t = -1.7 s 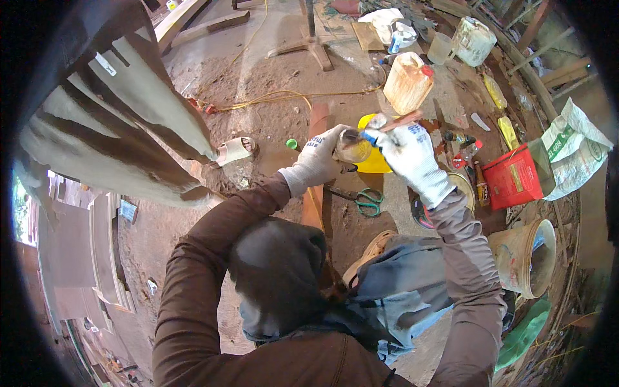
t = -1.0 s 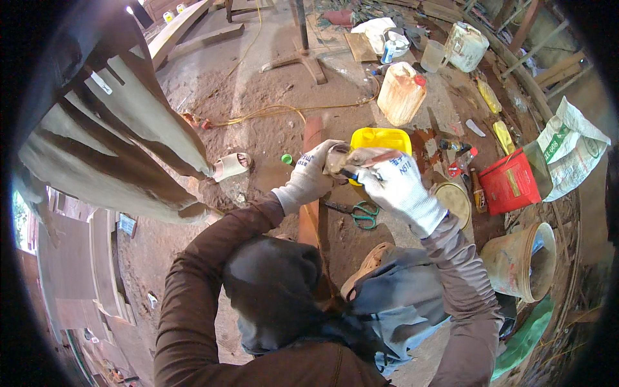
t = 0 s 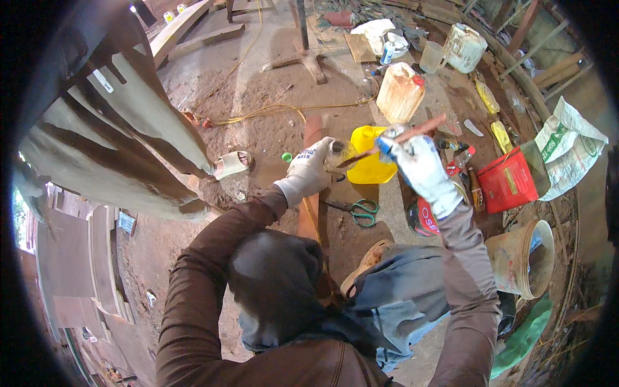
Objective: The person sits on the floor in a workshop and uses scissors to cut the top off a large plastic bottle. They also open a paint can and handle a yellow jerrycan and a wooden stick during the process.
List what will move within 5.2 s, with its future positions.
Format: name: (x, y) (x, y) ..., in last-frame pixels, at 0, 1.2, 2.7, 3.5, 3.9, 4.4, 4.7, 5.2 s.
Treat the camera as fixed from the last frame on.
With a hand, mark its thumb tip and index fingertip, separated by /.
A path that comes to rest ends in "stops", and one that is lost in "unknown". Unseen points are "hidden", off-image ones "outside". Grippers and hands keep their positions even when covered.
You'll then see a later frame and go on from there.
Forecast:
wooden stick: (395, 141) (379, 127) (370, 125) (381, 116) (369, 130) (364, 128) (372, 118) (374, 119)
right hand: (384, 144)/(380, 141) (365, 136)/(370, 138) (355, 136)/(354, 127) (364, 124)/(364, 119) (356, 135)/(353, 130) (358, 138)/(358, 126) (354, 131)/(355, 120) (359, 131)/(366, 133)

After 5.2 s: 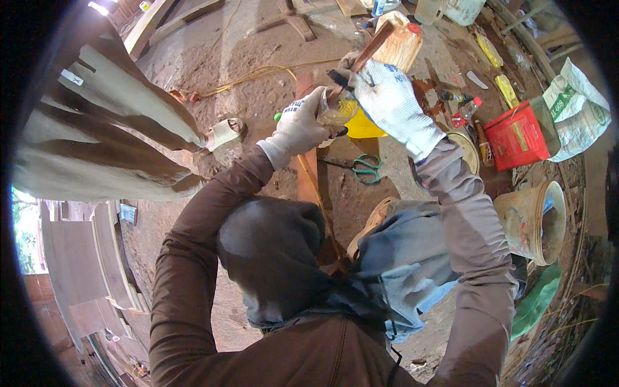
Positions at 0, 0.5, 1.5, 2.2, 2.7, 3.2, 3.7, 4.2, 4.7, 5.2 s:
wooden stick: (361, 61) (360, 65) (350, 95) (378, 84) (376, 78) (374, 74) (372, 72) (366, 67) (359, 62) (363, 68)
right hand: (345, 76)/(354, 78) (350, 79)/(350, 70) (351, 92)/(347, 77) (368, 89)/(368, 87) (364, 82)/(363, 78) (362, 79)/(360, 75) (358, 77)/(355, 68) (352, 78)/(352, 69) (343, 76)/(346, 71) (348, 81)/(345, 69)

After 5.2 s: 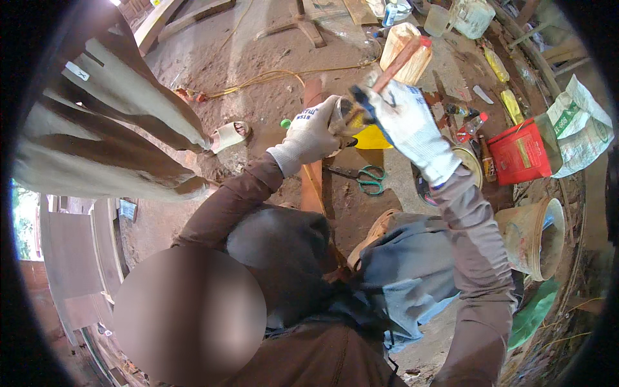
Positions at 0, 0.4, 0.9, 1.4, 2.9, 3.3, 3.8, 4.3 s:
clear cut plastic bottle: (346, 120) (335, 112) (337, 107) (338, 92) (348, 81) (344, 85) (341, 88) (338, 87)
wooden stick: (382, 82) (430, 70) (439, 93) (453, 75) (468, 87) (469, 87) (467, 88) (464, 93)
left hand: (351, 136)/(343, 103) (344, 129)/(341, 98) (341, 118)/(340, 86) (350, 110)/(340, 83) (357, 91)/(353, 73) (356, 94)/(349, 78) (353, 87)/(347, 73) (357, 95)/(347, 82)
right hand: (366, 95)/(363, 81) (424, 75)/(420, 69) (424, 101)/(420, 86) (463, 68)/(458, 74) (478, 79)/(473, 84) (479, 80)/(475, 82) (477, 80)/(471, 83) (468, 86)/(466, 93)

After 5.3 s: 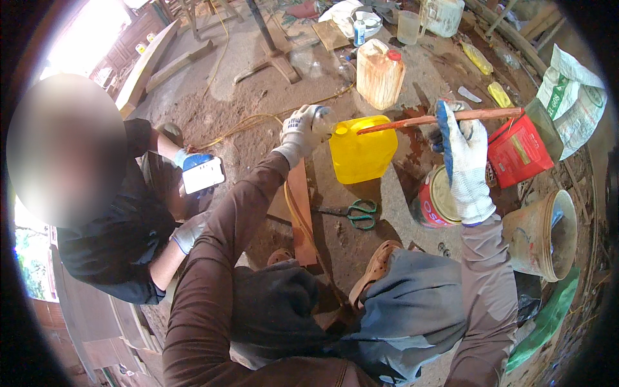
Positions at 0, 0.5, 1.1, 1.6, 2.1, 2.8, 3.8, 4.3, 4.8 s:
clear cut plastic bottle: (321, 123) (318, 123) (317, 118) (314, 115) (314, 114) (312, 113) (307, 109) (304, 109) (301, 108)
left hand: (325, 131)/(322, 112) (323, 131)/(321, 117) (324, 122)/(318, 104) (318, 122)/(317, 103) (320, 122)/(320, 103) (316, 118)/(321, 102) (315, 118)/(319, 99) (315, 117)/(320, 100) (312, 111)/(322, 99)

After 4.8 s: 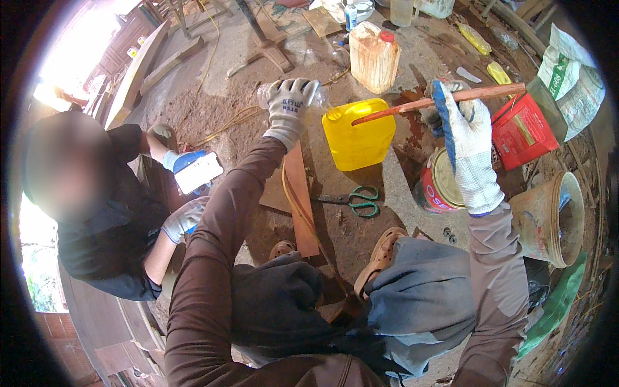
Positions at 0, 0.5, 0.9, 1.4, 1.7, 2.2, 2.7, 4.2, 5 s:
clear cut plastic bottle: (294, 96) (294, 95) (294, 94) (297, 93) (299, 92) (304, 85) (311, 79) (342, 78) (308, 106)
wooden stick: (439, 100) (438, 101) (436, 101) (438, 100) (437, 101) (437, 103) (433, 105) (449, 113) (453, 109)
left hand: (306, 98)/(315, 85) (306, 97)/(315, 84) (310, 98)/(313, 85) (314, 98)/(315, 83) (315, 98)/(317, 82) (328, 102)/(340, 92) (340, 104)/(350, 100) (367, 108)/(364, 106) (327, 102)/(326, 93)
right hand: (438, 90)/(434, 94) (437, 90)/(432, 95) (438, 90)/(432, 93) (438, 90)/(434, 93) (438, 92)/(433, 94) (437, 90)/(434, 96) (440, 92)/(436, 95) (466, 101)/(463, 100) (454, 94)/(453, 109)

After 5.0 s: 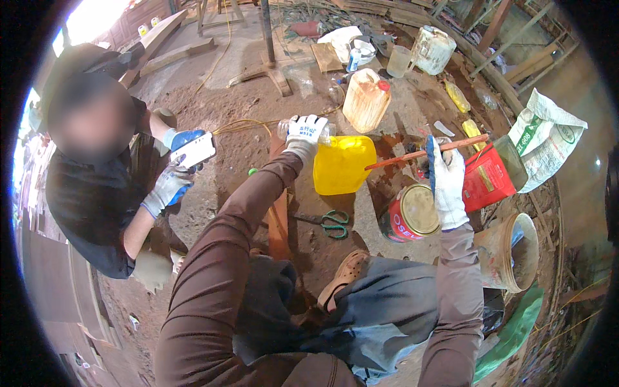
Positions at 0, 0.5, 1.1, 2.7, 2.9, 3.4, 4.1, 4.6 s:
clear cut plastic bottle: (306, 131) (312, 128) (307, 130) (337, 134) (336, 130) (335, 130) (335, 129) (287, 120)
wooden stick: (428, 151) (421, 152) (414, 152) (363, 183) (362, 179) (379, 177) (389, 168) (448, 261)
left hand: (323, 131)/(324, 123) (320, 135)/(317, 117) (315, 133)/(318, 114) (336, 141)/(346, 110) (332, 131)/(347, 107) (339, 137)/(345, 106) (340, 135)/(344, 105) (299, 127)/(290, 95)
right hand: (431, 140)/(428, 151) (425, 140)/(422, 150) (405, 156)/(405, 146) (353, 176)/(350, 159) (350, 173)/(348, 155) (357, 172)/(356, 156) (369, 167)/(368, 157) (452, 306)/(453, 270)

